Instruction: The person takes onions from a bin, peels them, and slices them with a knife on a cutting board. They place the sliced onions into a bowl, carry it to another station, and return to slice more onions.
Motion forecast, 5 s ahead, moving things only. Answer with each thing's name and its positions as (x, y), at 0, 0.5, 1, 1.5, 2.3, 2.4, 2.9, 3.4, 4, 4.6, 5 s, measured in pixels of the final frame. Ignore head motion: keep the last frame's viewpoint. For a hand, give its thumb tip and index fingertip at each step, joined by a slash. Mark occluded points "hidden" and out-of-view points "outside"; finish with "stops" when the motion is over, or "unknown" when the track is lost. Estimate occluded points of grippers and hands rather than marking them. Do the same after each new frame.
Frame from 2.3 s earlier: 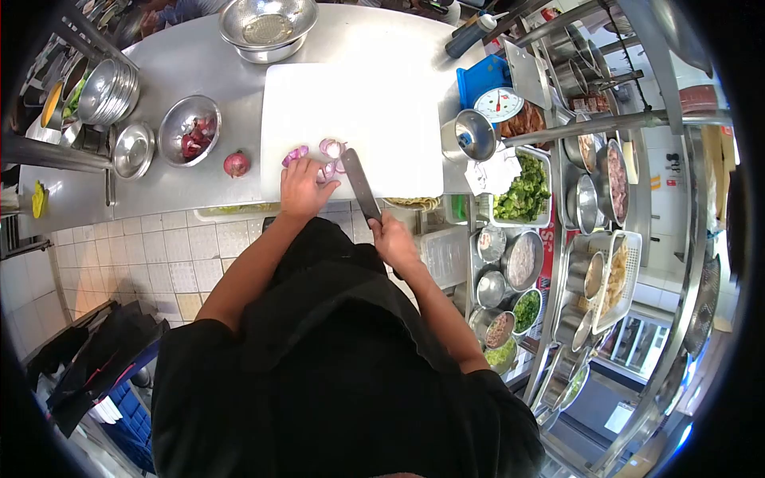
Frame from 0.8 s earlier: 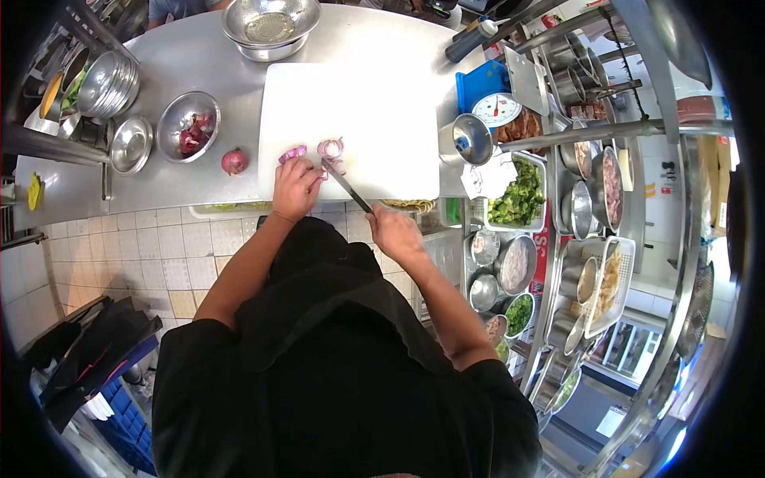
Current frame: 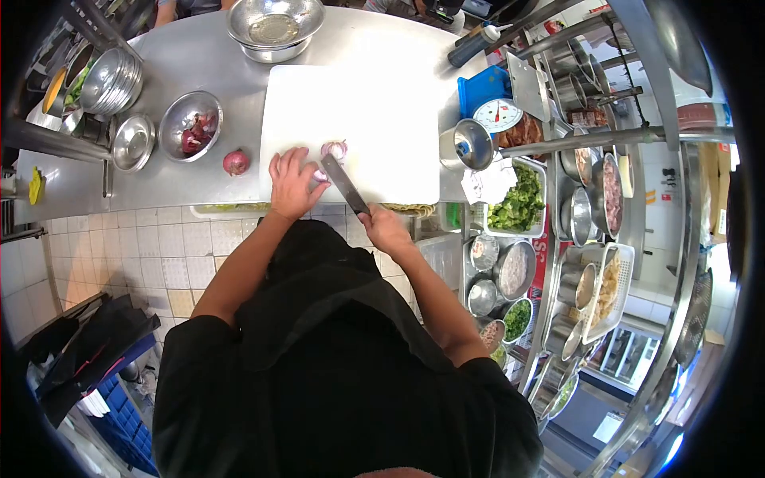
cleaver with red handle: (348, 189) (362, 206) (350, 204) (381, 181) (383, 204) (381, 205) (365, 195) (356, 178) (364, 182) (356, 186) (358, 185)
red onion chunk: (335, 151) (335, 151) (370, 146) (360, 176) (353, 179) (353, 179) (353, 181) (353, 180) (344, 175) stops
left hand: (322, 181)/(316, 169) (337, 157)/(329, 145) (357, 154)/(356, 145) (345, 189)/(350, 176) (358, 168)/(355, 162) (351, 166)/(349, 156) (349, 186)/(354, 176) (350, 187)/(353, 176) (342, 182)/(341, 170) (340, 180)/(339, 174) (346, 186)/(344, 168)
right hand: (362, 214)/(371, 215) (371, 232)/(379, 235) (357, 232)/(363, 232) (382, 209)/(388, 213) (380, 232)/(387, 239) (379, 233)/(386, 240) (371, 229)/(377, 233) (363, 211)/(366, 213) (366, 215)/(372, 220) stops

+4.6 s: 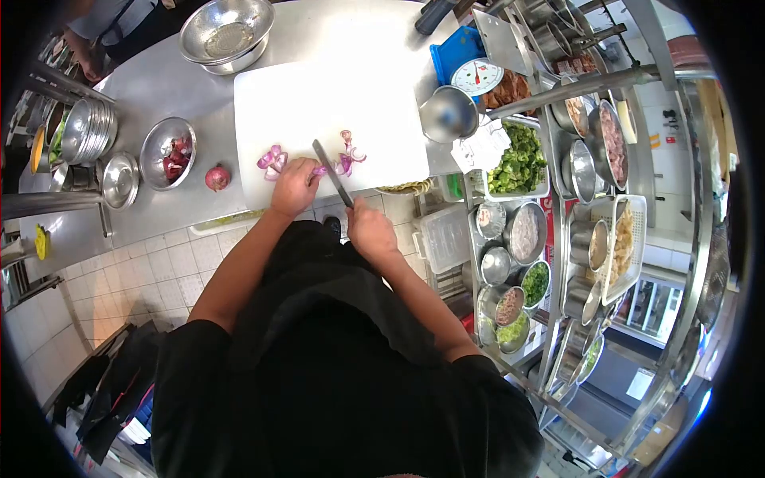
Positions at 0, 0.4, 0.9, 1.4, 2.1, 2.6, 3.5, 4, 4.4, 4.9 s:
cleaver with red handle: (336, 178) (338, 176) (378, 192) (380, 190) (365, 183) (363, 178) (374, 169) (373, 183) (370, 181) (379, 166)
left hand: (319, 175)/(317, 169) (327, 179)/(321, 162) (336, 163)/(335, 149) (345, 140)/(344, 136) (342, 145)/(340, 145) (346, 146)/(340, 148) (350, 155)/(358, 148) (351, 176)/(357, 168) (355, 174)/(360, 166) (354, 171)/(357, 165)
right hand: (353, 213)/(359, 213) (353, 209)/(360, 210) (385, 223)/(393, 226) (386, 219)/(391, 223) (377, 214)/(381, 217) (373, 209)/(377, 210) (382, 198)/(385, 201) (385, 215)/(390, 217) (388, 213)/(392, 214) (391, 196)/(396, 200)

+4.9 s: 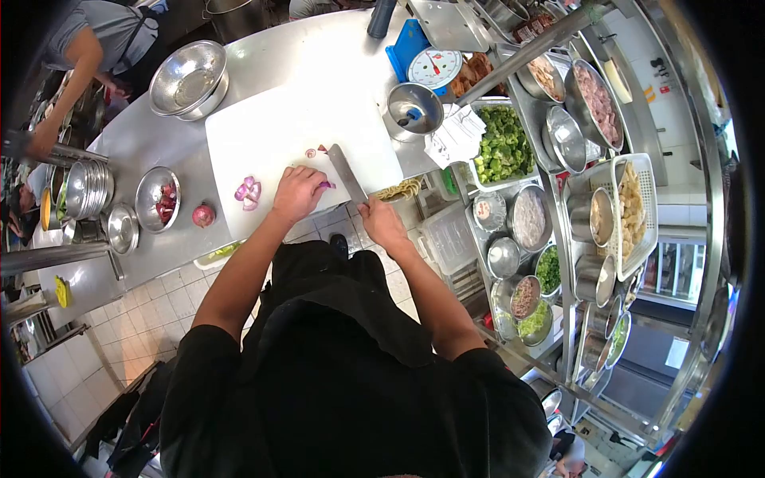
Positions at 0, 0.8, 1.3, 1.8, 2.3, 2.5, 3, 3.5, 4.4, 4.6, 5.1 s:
cleaver with red handle: (349, 178) (329, 189) (366, 144) stops
bunch of chopped red onion pieces: (247, 192) (247, 192) (256, 193) (290, 190) (291, 191) (285, 190) (277, 220) (177, 286) (87, 359) (76, 367) (65, 369)
left hand: (322, 188)/(322, 182) (312, 191)/(312, 188) (277, 200)/(255, 167) (303, 195)/(295, 170) (298, 194)/(291, 179) (287, 192)/(279, 175) (273, 225)/(291, 216) (248, 291)/(249, 285) (81, 373)/(75, 370) (70, 380)/(66, 376) (59, 380)/(57, 376)
right hand: (362, 206)/(371, 208) (344, 217)/(352, 218) (376, 176)/(386, 165) (326, 186)/(331, 172) (319, 190)/(320, 173) (297, 194)/(297, 172) (261, 219)/(261, 210) (231, 321)/(229, 316) (83, 336)/(85, 334) (42, 356)/(39, 347) unknown

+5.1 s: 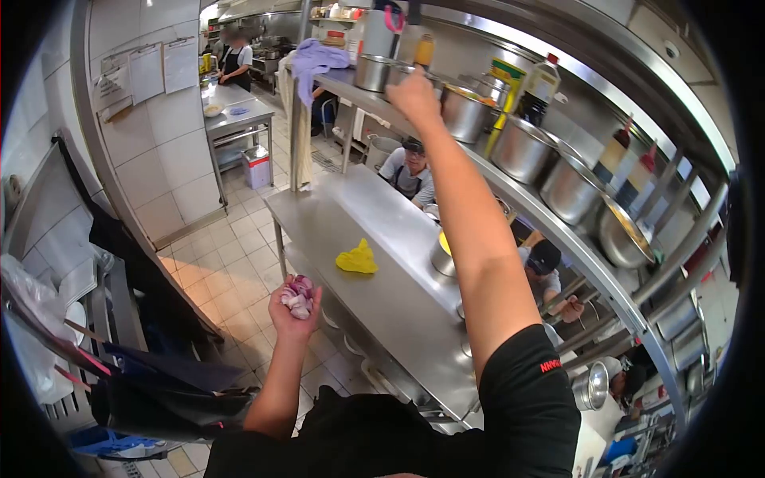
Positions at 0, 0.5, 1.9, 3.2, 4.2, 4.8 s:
cleaver with red handle: outside outside outside outside outside (574, 460)
bunch of chopped red onion pieces: (298, 296) (260, 236) hidden hidden hidden hidden
steel canister of chopped onion: (404, 78) (362, 98) (372, 108) hidden hidden hidden
left hand: (283, 284)/(289, 277) (245, 226)/(251, 216) (345, 119)/(331, 118) (545, 464)/(559, 449) outside/(584, 466) (584, 446)/(587, 435)
right hand: (397, 87)/(416, 75) (365, 129)/(377, 122) (414, 284)/(423, 265) outside outside (571, 477)/outside

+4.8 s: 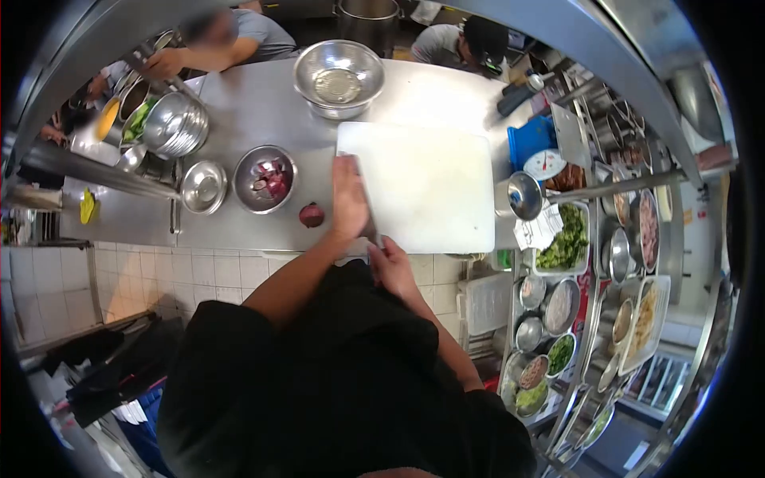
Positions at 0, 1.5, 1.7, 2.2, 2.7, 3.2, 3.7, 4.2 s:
cleaver with red handle: (365, 209) (246, 209) (244, 205) (237, 187) (259, 170) (263, 165) (255, 171) (238, 197)
whole red onion: (312, 215) (229, 214) (229, 211) (243, 206) (245, 201) (237, 202) (230, 188) (235, 189)
left hand: (357, 180)/(351, 158) (236, 206)/(232, 182) (238, 209)/(233, 186) (252, 211)/(244, 191) (238, 206)/(237, 186) (223, 206)/(228, 189) (224, 196)/(225, 178) (234, 195)/(231, 174)
right hand: (370, 246)/(367, 248) (259, 226)/(260, 197) (255, 225)/(264, 198) (243, 206)/(257, 196) (263, 170)/(265, 207) (266, 163)/(271, 197) (257, 186)/(267, 174) (242, 212)/(258, 195)

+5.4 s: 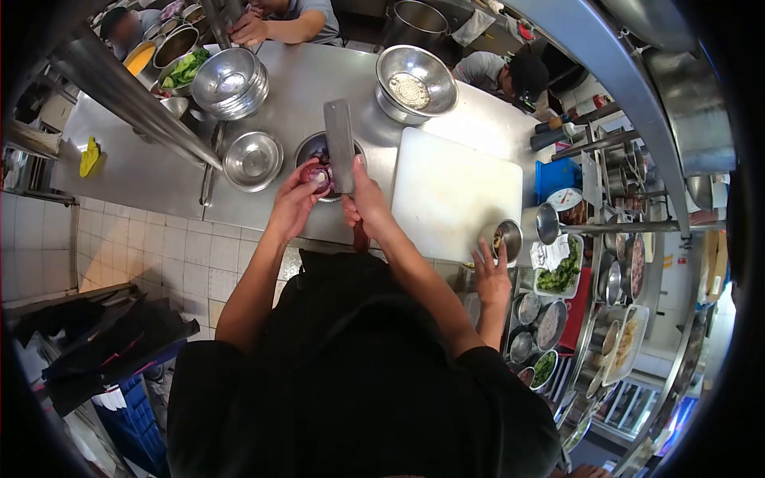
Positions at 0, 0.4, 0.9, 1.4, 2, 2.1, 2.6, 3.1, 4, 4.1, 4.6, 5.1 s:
cleaver with red handle: (342, 153) (352, 155) (316, 158) (308, 160) (325, 154) (321, 154) (308, 159) (310, 149) (335, 129) (331, 140) (313, 155) (329, 145)
whole red onion: (317, 179) (307, 177) (297, 172) (302, 177) (310, 173) (308, 173) (297, 177) (304, 181) (300, 171) stops
left hand: (319, 180)/(319, 160) (300, 178)/(304, 163) (285, 165)/(302, 164) (296, 174)/(311, 168) (320, 189)/(316, 156) (317, 189)/(315, 157) (310, 188)/(305, 164) (308, 194)/(306, 167) (300, 176)/(305, 154) (302, 174)/(305, 156) (311, 184)/(314, 163) (309, 182)/(306, 160)
right hand: (362, 154)/(350, 195) (368, 155)/(354, 190) (334, 168)/(324, 194) (325, 176)/(319, 173) (344, 164)/(336, 203) (341, 161)/(335, 204) (324, 169)/(315, 191) (328, 163)/(319, 180) (348, 148)/(337, 152) (345, 153)/(333, 162) (331, 166)/(322, 179) (340, 156)/(332, 171)

